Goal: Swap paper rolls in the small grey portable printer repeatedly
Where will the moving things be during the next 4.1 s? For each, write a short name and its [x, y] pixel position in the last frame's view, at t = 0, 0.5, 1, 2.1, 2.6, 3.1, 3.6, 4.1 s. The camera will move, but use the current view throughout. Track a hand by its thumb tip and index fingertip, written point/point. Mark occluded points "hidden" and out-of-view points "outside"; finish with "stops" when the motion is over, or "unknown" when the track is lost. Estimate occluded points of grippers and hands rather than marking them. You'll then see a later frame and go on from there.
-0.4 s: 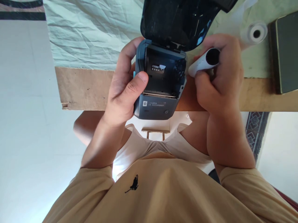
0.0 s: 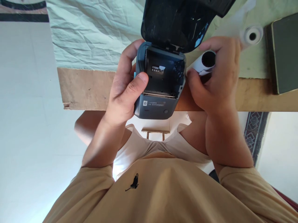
thin paper roll with wide black core: [202, 64] [179, 67] [166, 67] [159, 84] [162, 86] hidden hidden hidden
left hand: [135, 67]/[147, 40] [147, 80]/[151, 47] [154, 83]/[154, 47] [118, 45]/outside [159, 97]/[151, 42] [161, 103]/[158, 45] [155, 83]/[151, 48] [154, 81]/[152, 48]
right hand: [190, 76]/[194, 54] [175, 83]/[174, 61] [172, 78]/[166, 76] [168, 93]/[165, 96] [187, 92]/[186, 72] unknown

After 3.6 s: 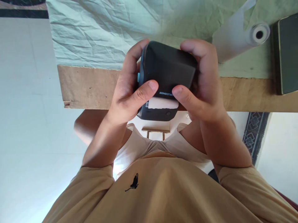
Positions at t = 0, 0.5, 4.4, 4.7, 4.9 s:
left hand: [161, 81]/[156, 45] [158, 79]/[157, 45] [142, 82]/[157, 57] [138, 86]/[164, 57] [142, 87]/[163, 57]

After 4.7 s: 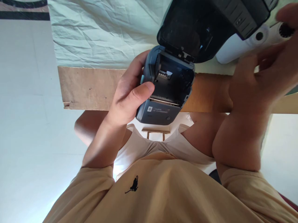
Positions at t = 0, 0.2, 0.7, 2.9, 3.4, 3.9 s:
small grey portable printer: [166, 84] [166, 83] [166, 84] [163, 81] [158, 84] [160, 84]
thick paper roll with narrow core: [242, 45] [242, 45] [235, 55] hidden [179, 65] [169, 77]
left hand: [138, 87]/[163, 59] [142, 89]/[162, 59] [145, 91]/[164, 58] [154, 77]/[163, 55] [158, 80]/[169, 57] [157, 76]/[168, 57]
right hand: [248, 63]/[265, 26] [239, 59]/[253, 22] [219, 66]/[235, 36] unknown

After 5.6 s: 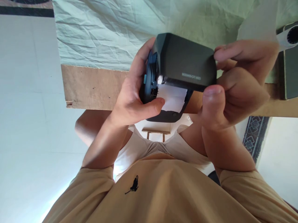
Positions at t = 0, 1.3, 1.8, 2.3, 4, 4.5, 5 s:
small grey portable printer: [171, 79] [171, 80] [173, 81] [171, 76] [169, 72] [172, 72] [172, 73]
thick paper roll with narrow core: [173, 96] hidden hidden hidden hidden hidden [178, 76]
left hand: [165, 99]/[169, 45] [172, 98]/[164, 39] unknown
right hand: [209, 87]/[210, 96] [189, 93]/[201, 102] [181, 99]/[193, 49] [182, 99]/[195, 44] [177, 108]/[196, 28] unknown

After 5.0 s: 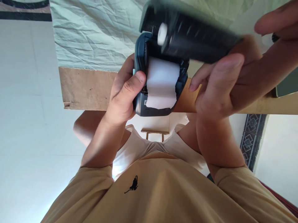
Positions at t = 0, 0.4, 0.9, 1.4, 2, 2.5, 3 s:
thin paper roll with wide black core: [271, 41] [271, 41] [271, 41] [271, 41] [271, 41] [271, 41] [260, 44]
thick paper roll with narrow core: [163, 77] [163, 79] [175, 79] [237, 50] [209, 58] [209, 57] [206, 59]
right hand: [228, 53]/outside [179, 69]/[175, 72] [172, 94]/[169, 62] [206, 56]/[215, 54] [193, 69]/[205, 38] [190, 70]/[204, 45] [236, 65]/[264, 15]

